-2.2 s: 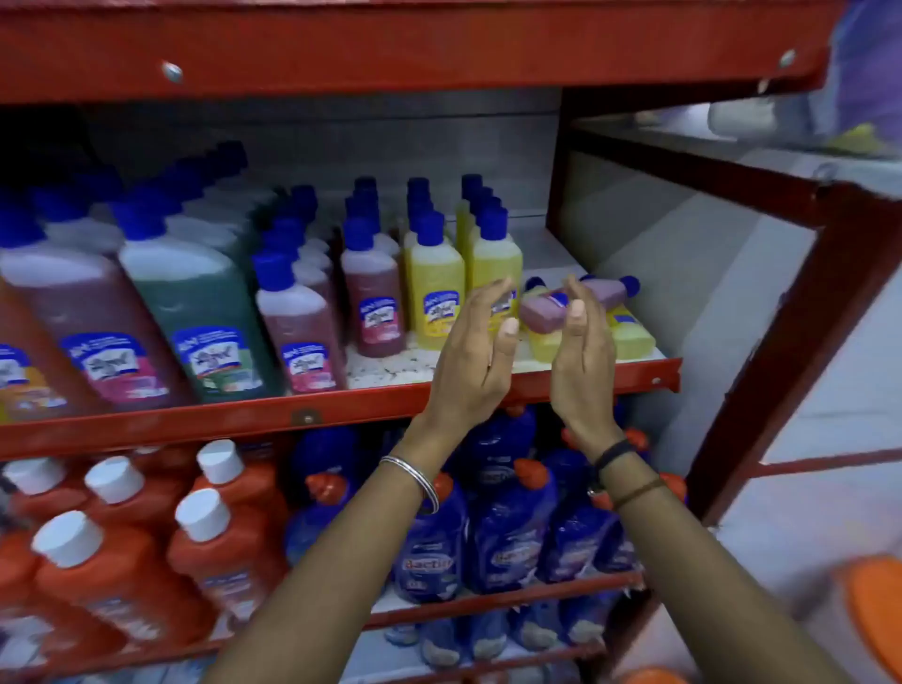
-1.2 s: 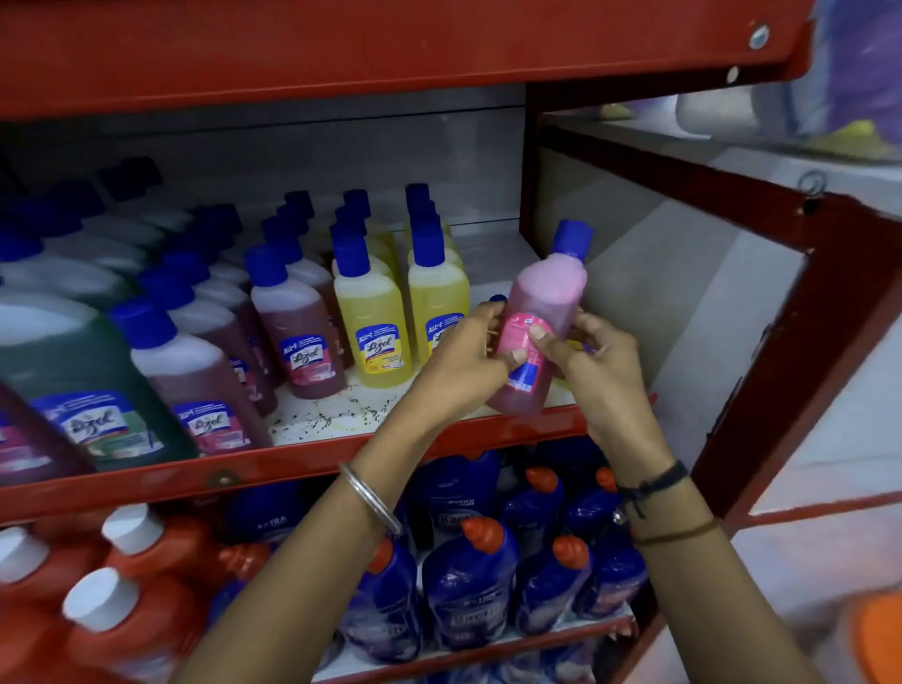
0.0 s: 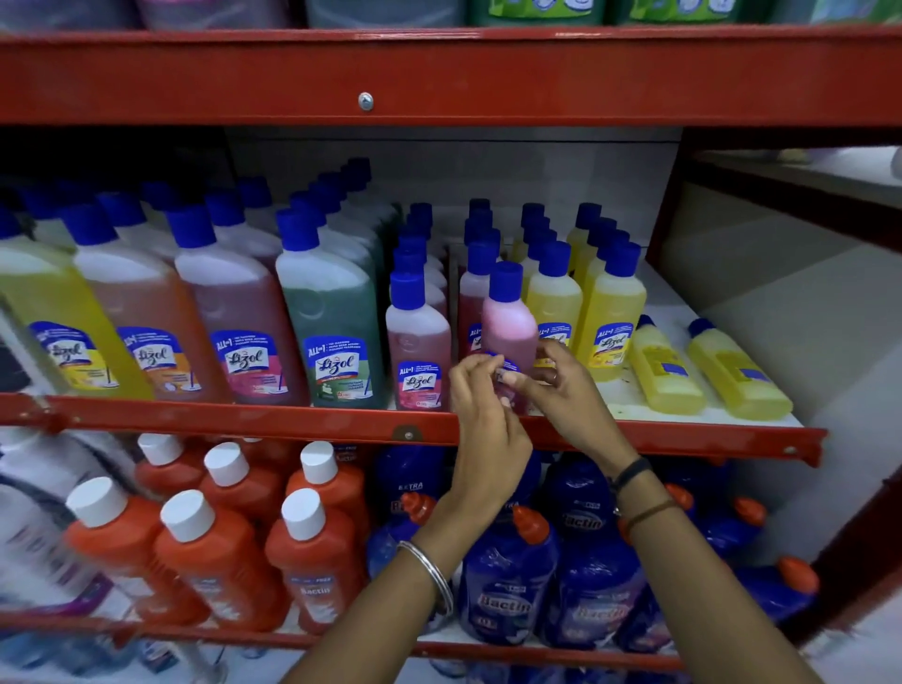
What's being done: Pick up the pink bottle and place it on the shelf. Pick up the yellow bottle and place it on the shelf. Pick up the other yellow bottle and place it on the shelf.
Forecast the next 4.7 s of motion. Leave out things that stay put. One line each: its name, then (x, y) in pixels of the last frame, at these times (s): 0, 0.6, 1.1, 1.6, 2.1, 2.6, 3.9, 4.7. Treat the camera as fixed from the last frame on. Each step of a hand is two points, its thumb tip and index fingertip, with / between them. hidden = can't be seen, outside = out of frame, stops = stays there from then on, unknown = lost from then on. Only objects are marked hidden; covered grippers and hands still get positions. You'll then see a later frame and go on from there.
small yellow bottle with blue cap: (662, 369) (662, 369) (679, 363) (664, 326) (589, 341) (565, 338) (571, 348) (571, 348)
small yellow bottle with blue cap: (736, 372) (736, 372) (736, 372) (736, 372) (736, 372) (736, 372) (713, 340) (639, 344)
left hand: (494, 408)/(495, 350) (554, 425)/(537, 356) (662, 378)/(656, 387) (628, 388)/(626, 334) (575, 401)/(571, 363) (568, 419)/(537, 353) (685, 380)/(668, 334) (632, 405)/(631, 351)
right hand: (502, 373)/(508, 348) (565, 360)/(568, 335) (676, 372)/(695, 392) (652, 374)/(668, 346) (593, 373)/(593, 354) (578, 368)/(568, 344) (703, 381)/(709, 362) (650, 361)/(643, 348)

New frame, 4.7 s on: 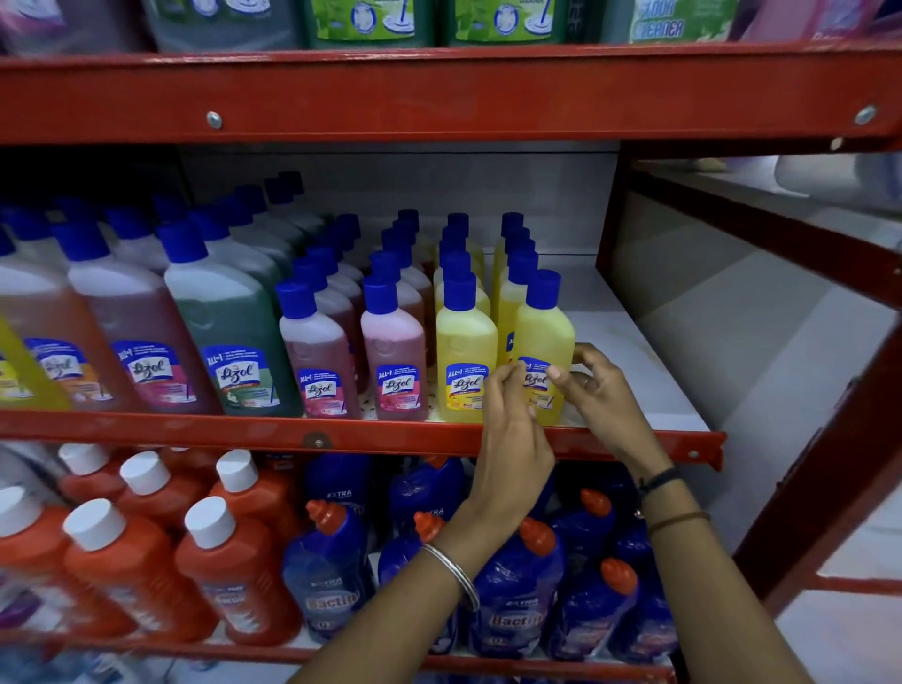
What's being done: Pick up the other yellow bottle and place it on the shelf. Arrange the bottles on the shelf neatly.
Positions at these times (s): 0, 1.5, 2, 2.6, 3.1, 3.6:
left hand: (526, 410)/(524, 357) (425, 369)/(437, 354) (400, 395)/(438, 362) (341, 379)/(373, 370) (327, 394)/(366, 374) (218, 397)/(286, 373)
right hand: (547, 367)/(545, 354) (504, 403)/(501, 368) (523, 407)/(486, 371) (420, 402)/(426, 374) (403, 396)/(431, 370) (354, 422)/(351, 383)

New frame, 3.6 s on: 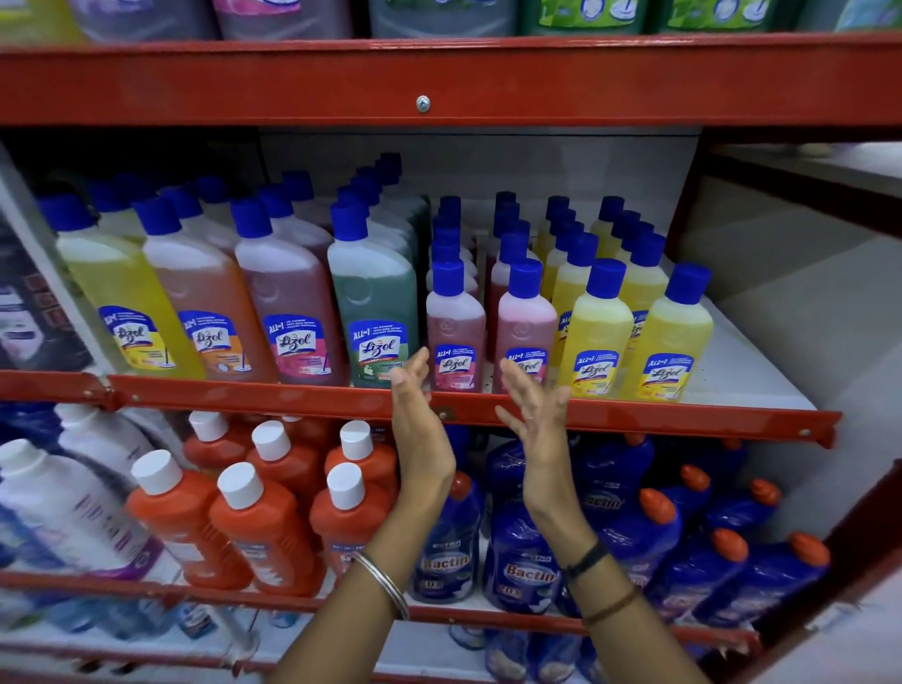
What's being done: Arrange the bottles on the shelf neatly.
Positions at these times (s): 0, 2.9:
left hand: (391, 367)/(428, 348) (73, 339)/(139, 335)
right hand: (562, 390)/(500, 358) (109, 355)/(204, 325)

